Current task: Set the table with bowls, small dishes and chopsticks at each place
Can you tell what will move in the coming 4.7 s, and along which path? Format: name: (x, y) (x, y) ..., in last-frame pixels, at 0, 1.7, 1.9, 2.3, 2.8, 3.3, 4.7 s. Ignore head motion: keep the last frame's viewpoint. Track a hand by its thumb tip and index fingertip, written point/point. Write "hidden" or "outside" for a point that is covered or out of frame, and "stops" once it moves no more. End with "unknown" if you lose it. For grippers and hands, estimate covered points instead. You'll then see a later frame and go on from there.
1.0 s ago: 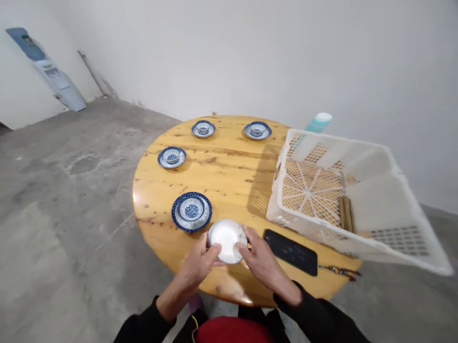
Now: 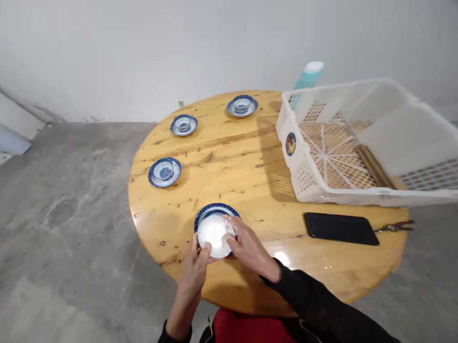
small white dish: (216, 235) (219, 150) (219, 149) (218, 148) (219, 145) (237, 161) (268, 245)
left hand: (213, 242)/(209, 232) (213, 155)/(214, 150) unknown
right hand: (229, 237)/(218, 218) (224, 157)/(225, 154) (224, 155)/(226, 152) (226, 150)/(232, 152) (229, 149)/(229, 149) (250, 172)/(251, 169) (281, 249)/(280, 246)

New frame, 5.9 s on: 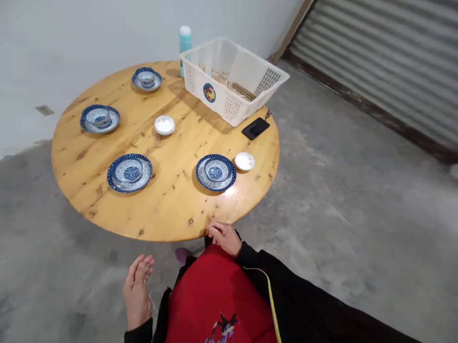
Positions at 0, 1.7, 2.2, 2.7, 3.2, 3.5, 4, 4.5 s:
small white dish: (165, 124) (165, 129) (171, 128) (168, 177) (166, 185) (165, 182) (169, 183) (168, 186)
left hand: (145, 259)/(145, 257) (86, 175)/(94, 177) (99, 161)/(105, 162) (113, 159)/(118, 161) (115, 169)/(118, 171) (110, 164)/(114, 166) (118, 173)/(126, 175) (127, 194)/(134, 196)
right hand: (209, 228)/(208, 232) (170, 134)/(173, 137) (171, 130)/(175, 133) (174, 186)/(175, 189) (170, 192)/(171, 194) (170, 190)/(169, 193) (173, 190)/(173, 192) (173, 193)/(173, 194)

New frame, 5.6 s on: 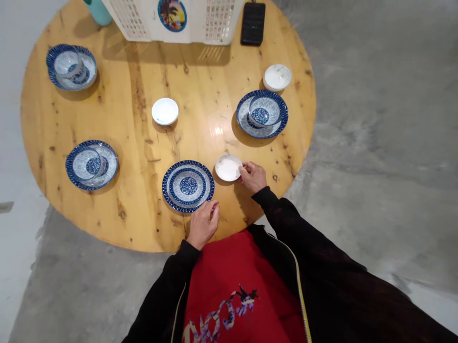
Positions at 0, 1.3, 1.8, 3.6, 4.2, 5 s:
small white dish: (165, 111) (165, 111) (165, 111) (163, 120) (159, 118) (101, 197)
left hand: (217, 208)/(220, 204) (220, 210)/(223, 206) (208, 222)/(211, 217) (63, 224)/(76, 220) (57, 196)/(71, 194) (72, 165)/(77, 169)
right hand: (240, 168)/(236, 169) (238, 167)/(237, 167) (246, 177)/(243, 181) (174, 127)/(174, 132) (174, 124)/(172, 127) (120, 207)/(125, 208)

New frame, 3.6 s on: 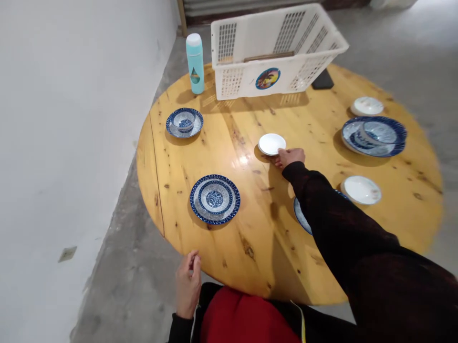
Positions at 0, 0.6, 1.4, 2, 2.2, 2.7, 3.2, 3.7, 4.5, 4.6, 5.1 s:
small white dish: (272, 144) (280, 141) (252, 223) (252, 226) (249, 219) (249, 211) (248, 210) (249, 212) (249, 215) stops
left hand: (197, 257)/(199, 253) (185, 224)/(188, 223) (196, 191)/(194, 196) (191, 189)/(183, 192) (191, 187)/(186, 192) (193, 185)/(188, 190) (192, 185)/(188, 190) (177, 189)/(179, 192) (199, 225)/(203, 226) stops
right hand: (277, 150)/(275, 155) (288, 146)/(282, 149) (256, 235)/(255, 236) (253, 237)/(255, 237) (253, 230)/(253, 233) (253, 221)/(252, 222) (252, 219)/(252, 220) (253, 221)/(252, 219) (253, 226)/(252, 224) (253, 225)/(252, 224) (255, 221)/(253, 224)

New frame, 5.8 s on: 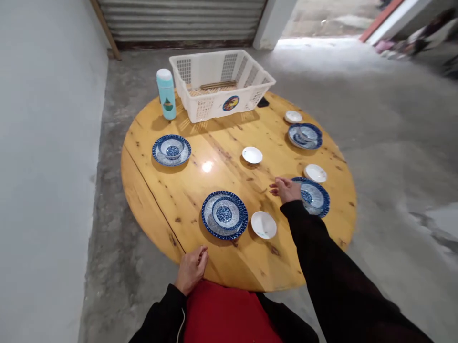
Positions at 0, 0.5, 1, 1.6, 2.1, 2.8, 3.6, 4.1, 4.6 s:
small white dish: (252, 154) (242, 160) (232, 165) (186, 183) (190, 179) stops
left hand: (207, 253)/(211, 252) (195, 246)/(197, 245) (185, 215)/(190, 217) (171, 177)/(173, 181) (167, 162)/(168, 170) (164, 158)/(165, 165) (164, 158)/(164, 164) (165, 158)/(165, 165) (170, 164)/(172, 173)

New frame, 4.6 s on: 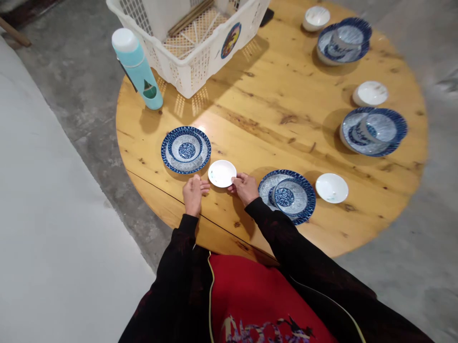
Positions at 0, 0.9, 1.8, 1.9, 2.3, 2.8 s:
left hand: (197, 172)/(202, 180) (215, 178)/(215, 180) (207, 193)/(208, 194) (206, 196)/(208, 196) (220, 215)/(221, 212) (327, 288)/(326, 284)
right hand: (231, 178)/(230, 178) (234, 178)/(230, 175) (233, 229)/(232, 226) (237, 237)/(236, 234) (273, 243)/(267, 236) (390, 334)/(369, 317)

